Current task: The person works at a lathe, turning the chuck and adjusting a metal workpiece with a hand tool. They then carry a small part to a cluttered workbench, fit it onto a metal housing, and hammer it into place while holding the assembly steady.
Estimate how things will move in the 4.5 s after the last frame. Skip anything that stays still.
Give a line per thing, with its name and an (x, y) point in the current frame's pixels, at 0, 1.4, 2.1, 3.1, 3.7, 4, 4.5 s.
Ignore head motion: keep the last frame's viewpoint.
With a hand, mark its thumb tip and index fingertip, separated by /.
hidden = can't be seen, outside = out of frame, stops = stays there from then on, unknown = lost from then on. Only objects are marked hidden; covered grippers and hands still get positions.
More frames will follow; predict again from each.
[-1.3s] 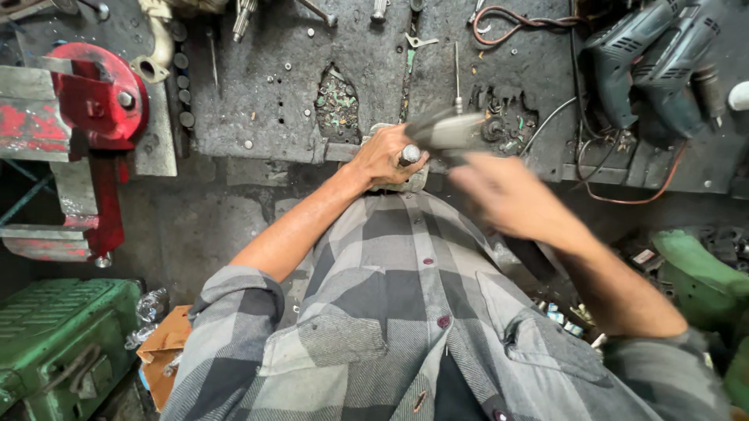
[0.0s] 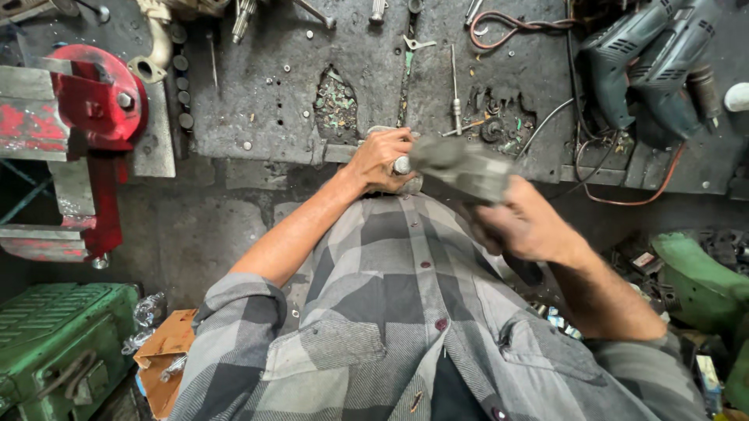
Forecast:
steel hammer with dark handle: (486, 210) (474, 213) (451, 207) (457, 214) (471, 203) (456, 207) (458, 213)
left hand: (418, 174)/(421, 157) (415, 163)/(403, 166) (405, 177)/(417, 150) (408, 176)/(424, 147) stops
right hand: (467, 201)/(466, 214) (453, 190)/(457, 211) (424, 189)/(438, 203) (427, 200)/(436, 214) (442, 197)/(460, 219) (431, 199)/(446, 215) (426, 203)/(435, 215)

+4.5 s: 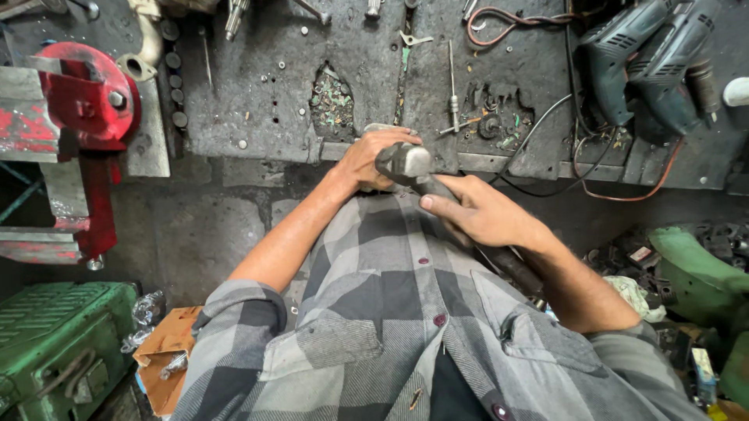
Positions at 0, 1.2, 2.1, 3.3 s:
steel hammer with dark handle: (456, 210) (452, 211) (446, 205) (483, 199)
right hand: (424, 201)/(433, 213) (418, 202)/(428, 216) (417, 193)/(428, 206) (464, 179)/(466, 194)

